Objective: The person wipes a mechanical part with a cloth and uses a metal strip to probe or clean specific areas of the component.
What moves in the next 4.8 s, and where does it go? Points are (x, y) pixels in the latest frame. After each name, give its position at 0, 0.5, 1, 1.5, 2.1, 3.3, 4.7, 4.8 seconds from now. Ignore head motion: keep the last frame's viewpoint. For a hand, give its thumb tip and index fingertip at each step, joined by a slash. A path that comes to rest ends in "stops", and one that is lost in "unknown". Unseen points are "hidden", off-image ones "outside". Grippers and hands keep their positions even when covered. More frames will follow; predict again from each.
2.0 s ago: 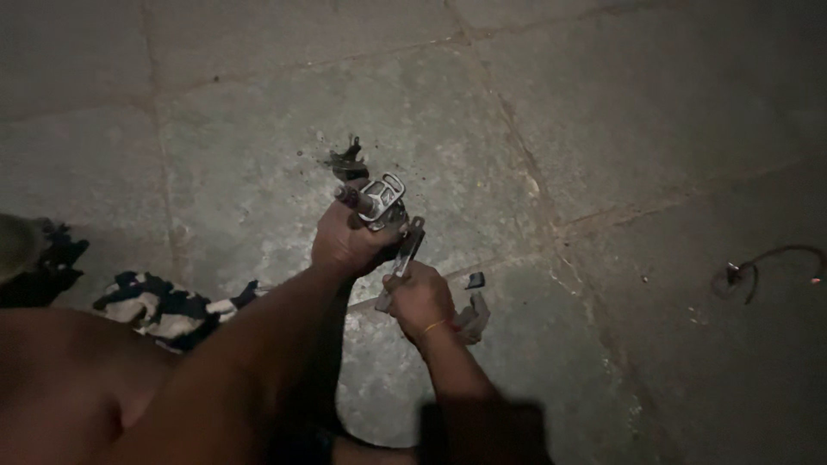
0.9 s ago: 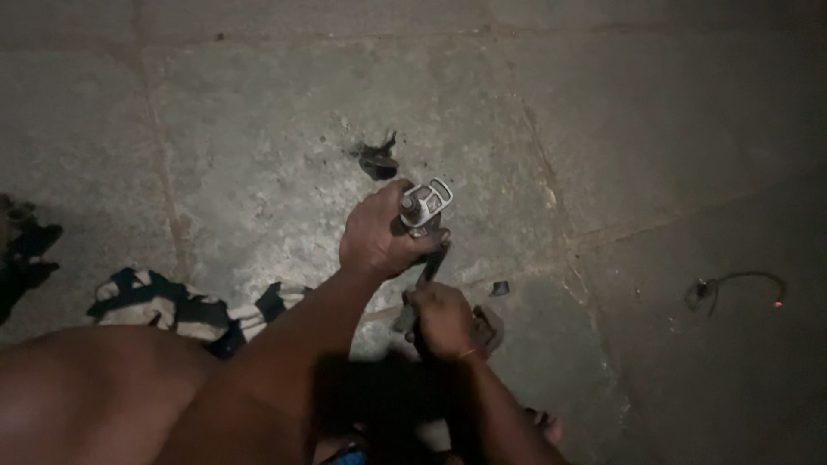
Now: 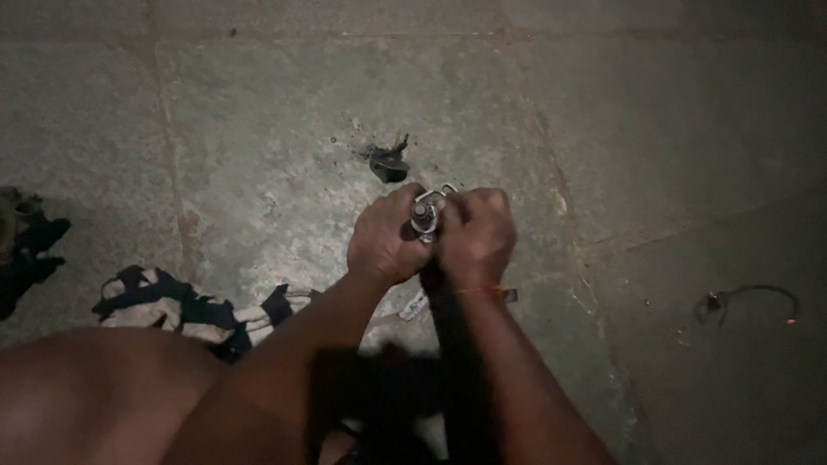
gray-brown rag: (451, 207) (475, 232) (500, 258) (448, 199) (440, 200) (502, 265) (472, 303) (519, 314)
left hand: (442, 215)/(422, 197) (439, 222)/(423, 204) (439, 218)/(422, 196) (438, 220)/(419, 203) (446, 223)/(421, 205) (450, 221)/(425, 198) (452, 237)/(422, 200) (451, 239)/(419, 205)
right hand: (445, 209)/(453, 202) (436, 237)/(437, 209) (436, 228)/(444, 216) (447, 201)/(450, 193) (436, 202)/(444, 179) (434, 207)/(443, 191) (493, 283)/(500, 278) (449, 289)/(466, 293)

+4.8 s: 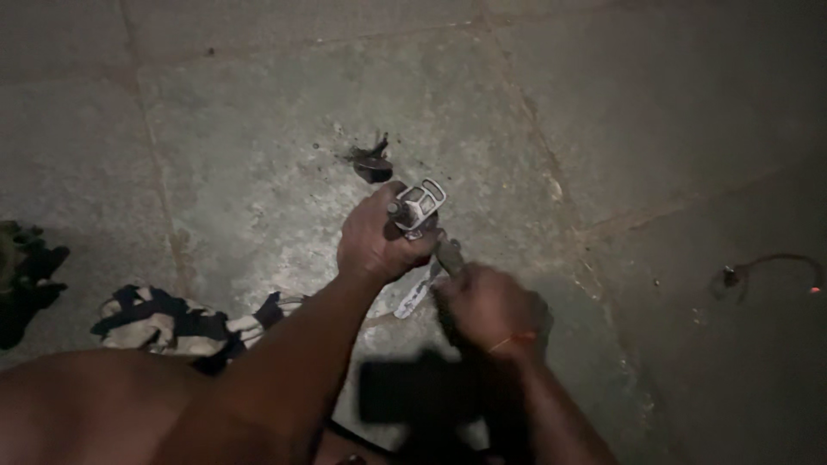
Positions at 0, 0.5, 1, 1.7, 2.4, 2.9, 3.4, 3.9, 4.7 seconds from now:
flat metal strip with hole: (421, 287) (439, 280) (441, 284) (508, 238) (464, 175) (468, 159) (446, 148) (412, 155) (409, 162)
gray-brown rag: (517, 307) (457, 289) stops
right hand: (443, 287)/(462, 290) (436, 312)/(455, 315) (443, 317)/(461, 313) (476, 259)/(478, 255) (444, 202)/(459, 201) (445, 190)/(459, 191) (437, 194)/(451, 187) (426, 201)/(425, 189) (425, 209)/(427, 201)

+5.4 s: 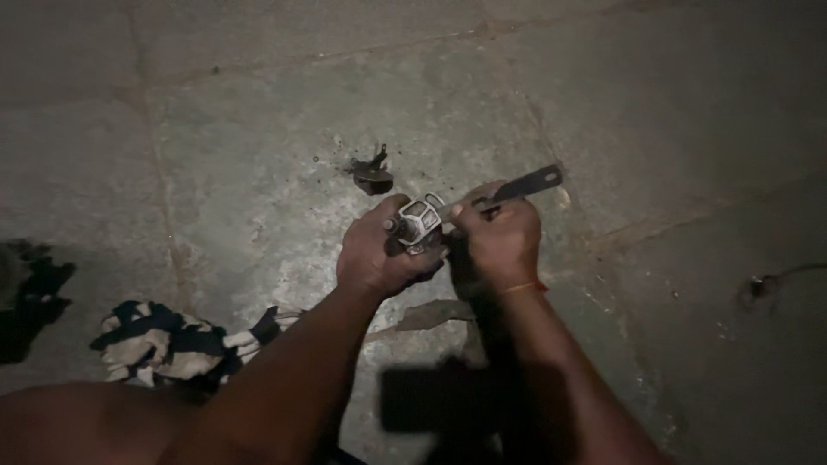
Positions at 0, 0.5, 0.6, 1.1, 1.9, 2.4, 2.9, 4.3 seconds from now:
metal mechanical part with shaft and slotted bracket: (416, 226) (418, 221) (419, 221) (417, 221) (418, 225) (419, 226) (423, 218) (471, 246)
flat metal strip with hole: (503, 194) (501, 201) (498, 205) (509, 201) (488, 177) (482, 159) (516, 208) (558, 259)
left hand: (442, 254)/(412, 215) (442, 249)/(410, 208) (442, 249)/(412, 212) (443, 253)/(409, 209) (440, 254)/(414, 220) (435, 256)/(412, 213) (438, 259)/(413, 221) (450, 267)/(466, 215)
right hand: (457, 209)/(463, 210) (452, 212)/(465, 219) (445, 220)/(468, 236) (460, 211)/(467, 216) (451, 187)/(459, 182) (447, 181)/(458, 184) (473, 199)/(481, 196) (519, 247)/(532, 235)

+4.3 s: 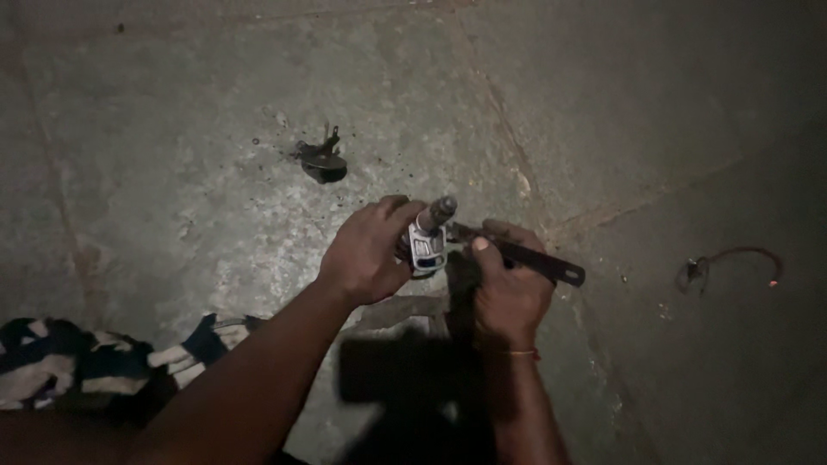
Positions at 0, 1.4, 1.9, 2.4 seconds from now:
metal mechanical part with shaft and slotted bracket: (428, 240) (425, 224) (419, 223) (418, 226)
flat metal strip with hole: (517, 254) (490, 259) (488, 250) (496, 241)
left hand: (406, 262)/(423, 208) (435, 246)/(422, 199) (434, 248)/(415, 211) (428, 255)/(419, 212)
right hand: (478, 241)/(491, 229) (458, 241)/(459, 233) (453, 239)/(458, 231) (456, 231)/(459, 221)

